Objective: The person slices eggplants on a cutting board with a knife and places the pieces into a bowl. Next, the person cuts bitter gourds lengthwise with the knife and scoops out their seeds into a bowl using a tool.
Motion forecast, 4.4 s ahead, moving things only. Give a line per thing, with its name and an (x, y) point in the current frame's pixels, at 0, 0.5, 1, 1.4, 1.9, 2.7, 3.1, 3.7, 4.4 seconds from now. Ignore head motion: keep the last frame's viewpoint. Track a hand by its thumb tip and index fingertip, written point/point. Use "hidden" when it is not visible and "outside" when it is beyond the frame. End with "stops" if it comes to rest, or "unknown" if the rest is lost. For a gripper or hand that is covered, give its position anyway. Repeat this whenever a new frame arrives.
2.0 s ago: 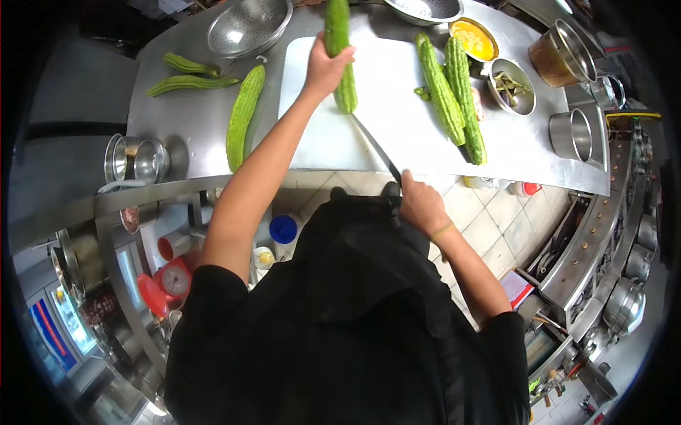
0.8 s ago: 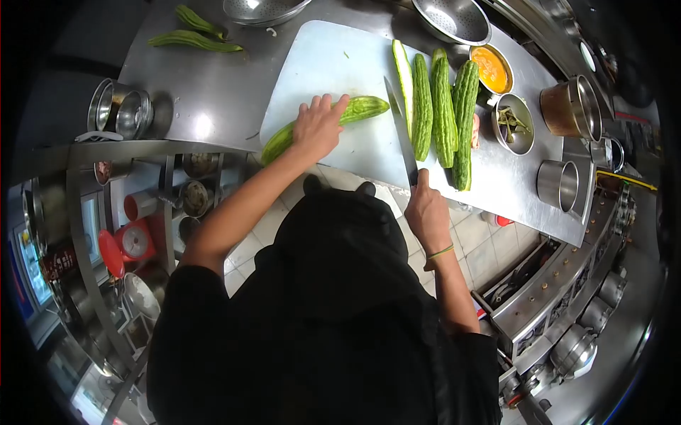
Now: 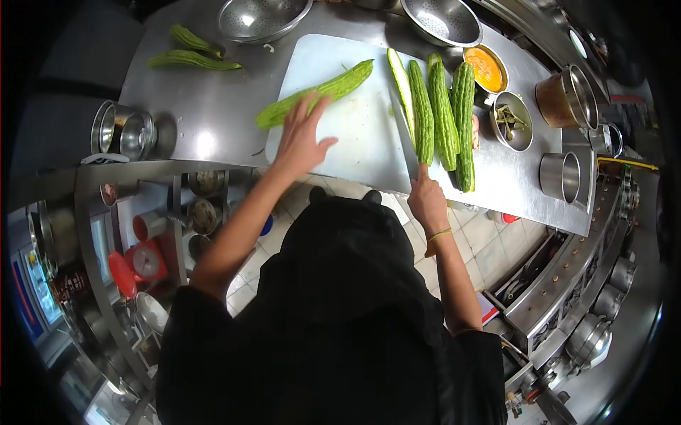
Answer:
knife with orange handle: (410, 157) (414, 159) (408, 155) (425, 113) (423, 142) (395, 163) (374, 150) (330, 150) (351, 116)
large bitter gourd, whole or halved: (317, 97) (324, 127) (330, 81) (363, 94) (360, 78) (337, 104) (335, 106) (331, 107) (373, 83)
left hand: (331, 131)/(328, 97) (303, 142)/(330, 118) (315, 118)/(318, 84) (356, 122)/(351, 94) (369, 90)/(356, 54) (331, 114)/(336, 95) (330, 114)/(338, 96) (327, 112)/(336, 95) (385, 84)/(383, 52)
right hand: (414, 183)/(423, 169) (425, 190)/(429, 176) (411, 176)/(420, 160) (425, 159)/(438, 138) (420, 160)/(426, 147) (400, 164)/(394, 166) (377, 144)/(374, 148) (331, 145)/(328, 146) (359, 141)/(365, 134)

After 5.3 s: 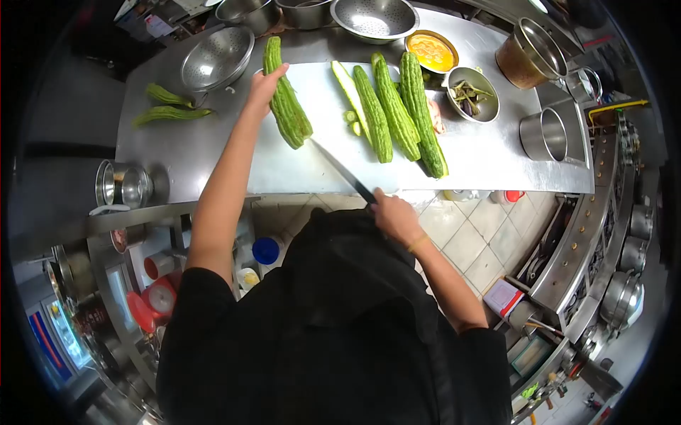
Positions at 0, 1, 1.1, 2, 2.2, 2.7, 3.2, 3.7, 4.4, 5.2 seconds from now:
knife with orange handle: (358, 185) (323, 118) stops
large bitter gourd, whole or halved: (283, 101) (291, 117) stops
long metal spoon: hidden hidden hidden hidden hidden hidden hidden (234, 231) (278, 255) hidden
steel utensil holder: hidden hidden hidden hidden (229, 233) (220, 219) (239, 226) stops
left hand: (289, 67)/(284, 72) (245, 246)/(247, 240) (269, 262)/(274, 254) (321, 261)/(319, 256) (269, 248)/(266, 244) (237, 219)/(233, 216) (254, 237)/(250, 231) (244, 231)/(242, 229) (283, 267)/(281, 266) unknown
right hand: (378, 210)/(379, 199) (276, 240)/(275, 233) (294, 233)/(292, 223) (328, 259)/(326, 252) (297, 273)/(292, 268) (301, 265)/(294, 262) (300, 262)/(293, 260) (300, 260)/(293, 258) (289, 237)/(285, 242) unknown

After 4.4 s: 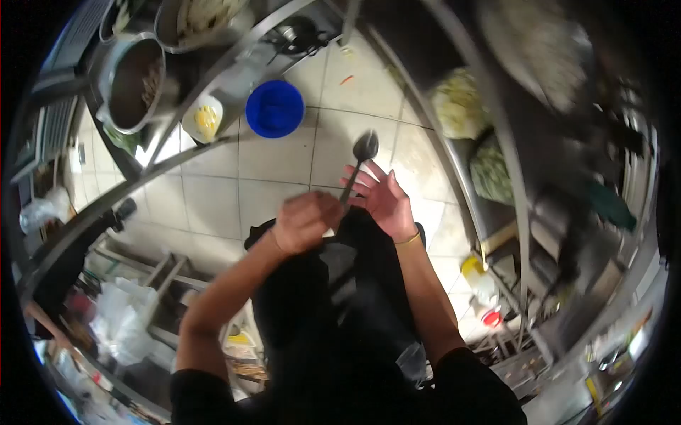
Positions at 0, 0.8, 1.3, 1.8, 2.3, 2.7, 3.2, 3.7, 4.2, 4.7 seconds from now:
long metal spoon: (349, 186) hidden hidden (589, 392) (594, 372) (606, 386) hidden (617, 366) (608, 361) (631, 352)
steel bowl of vegetable scraps: (626, 319) (626, 319) (626, 319) (626, 319) (610, 337) (607, 359) (603, 348) stops

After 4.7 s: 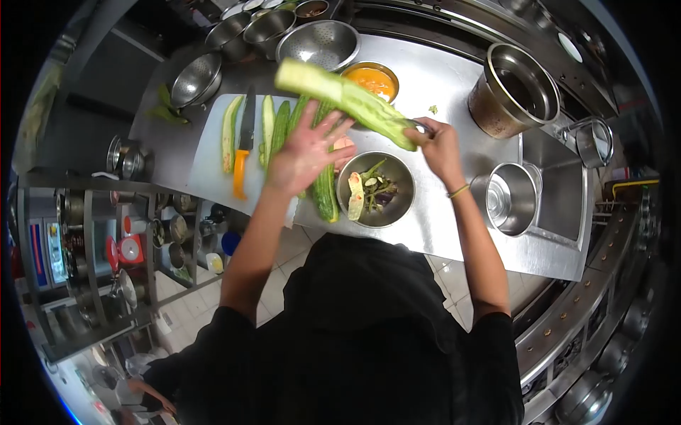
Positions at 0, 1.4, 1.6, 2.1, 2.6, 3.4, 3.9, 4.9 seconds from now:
large bitter gourd, whole or halved: (349, 101) (400, 103) (310, 90) (192, 146) (200, 149) stops
large bitter gourd half: (229, 134) (229, 134) (229, 134) (229, 134) (223, 130) (385, 126) (387, 123) (387, 86)
long metal spoon: (424, 129) (412, 166) (411, 185) (403, 179) (412, 169) (422, 158) (430, 151) (416, 128)
left hand: (312, 137)/(328, 96) (362, 108)/(375, 103) (258, 121)/(271, 106) (210, 160)/(194, 156) (228, 147)/(224, 133) (371, 153)/(378, 117) (367, 130)/(376, 121) (373, 118)/(373, 86)
right hand: (408, 133)/(410, 126) (378, 155)/(382, 149) (383, 180)/(398, 178) (396, 185)/(412, 186) (409, 167)/(417, 171) (396, 151)/(398, 148) (406, 141)/(408, 140) (389, 134)/(396, 128)

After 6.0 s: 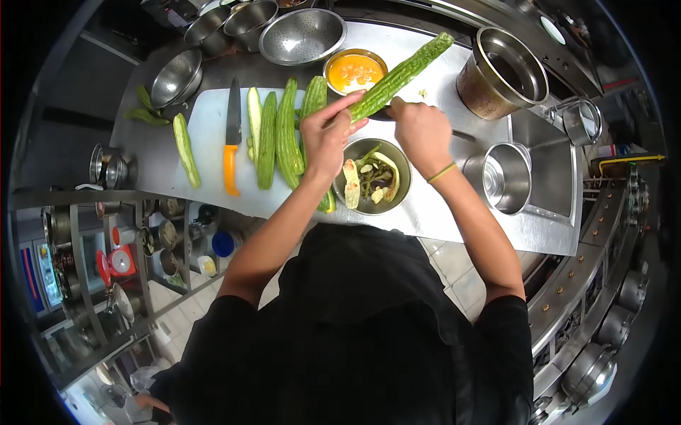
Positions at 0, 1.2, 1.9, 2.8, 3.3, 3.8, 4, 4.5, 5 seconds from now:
large bitter gourd half: (399, 78) (396, 88) (211, 139) (219, 144) stops
slender bitter gourd half: (254, 122) (254, 122) (254, 122) (252, 133) (318, 95) (387, 116) (382, 122) (398, 121) (409, 127)
long metal spoon: (428, 124) (421, 150) (408, 161) (422, 162) (402, 88) (451, 124) (434, 143) (420, 162) (421, 163)
left hand: (347, 111)/(359, 98) (372, 105)/(380, 99) (199, 165)/(192, 163) (252, 152)/(257, 150) (288, 146)/(287, 116) (369, 149)/(381, 118) (369, 149)/(377, 125) (378, 130)/(383, 128) (393, 124)/(395, 126)
right hand: (396, 115)/(398, 119) (386, 140)/(387, 136) (405, 166)/(412, 162) (418, 163)/(421, 162) (372, 80)/(369, 77) (422, 112)/(424, 111) (409, 137)/(409, 135) (396, 150)/(396, 149) (398, 152)/(395, 148)

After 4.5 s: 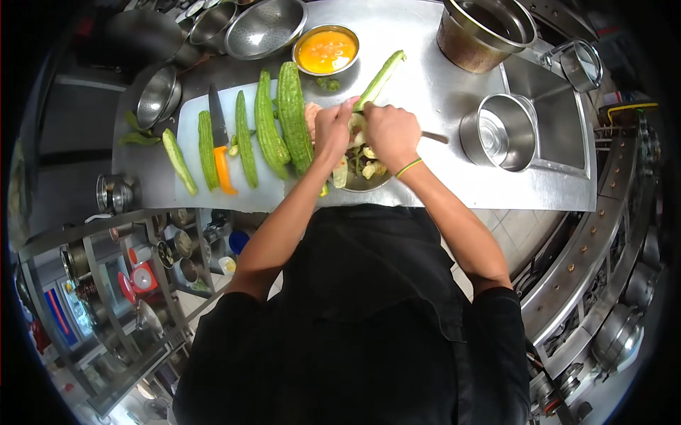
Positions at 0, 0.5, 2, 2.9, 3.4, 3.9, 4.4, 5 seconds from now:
slender bitter gourd half: (372, 89) (387, 93) (363, 110) (345, 72) (362, 69) (181, 125) (185, 130) (181, 144)
long metal spoon: (402, 127) (403, 129) (427, 68) (390, 114) (398, 133) hidden hidden hidden
left hand: (349, 103)/(357, 100) (366, 93)/(370, 94) (324, 133)/(341, 112) (324, 95)/(331, 87) (346, 81)/(349, 74) (192, 156)/(185, 148) (186, 148)/(180, 145) (174, 159)/(180, 149)
right hand: (374, 120)/(374, 118) (376, 121)/(373, 118) (414, 75)/(418, 68) (356, 111)/(357, 107) (366, 123)/(360, 117) (461, 250)/(463, 254) (456, 283)/(458, 284) (455, 287)/(456, 286)

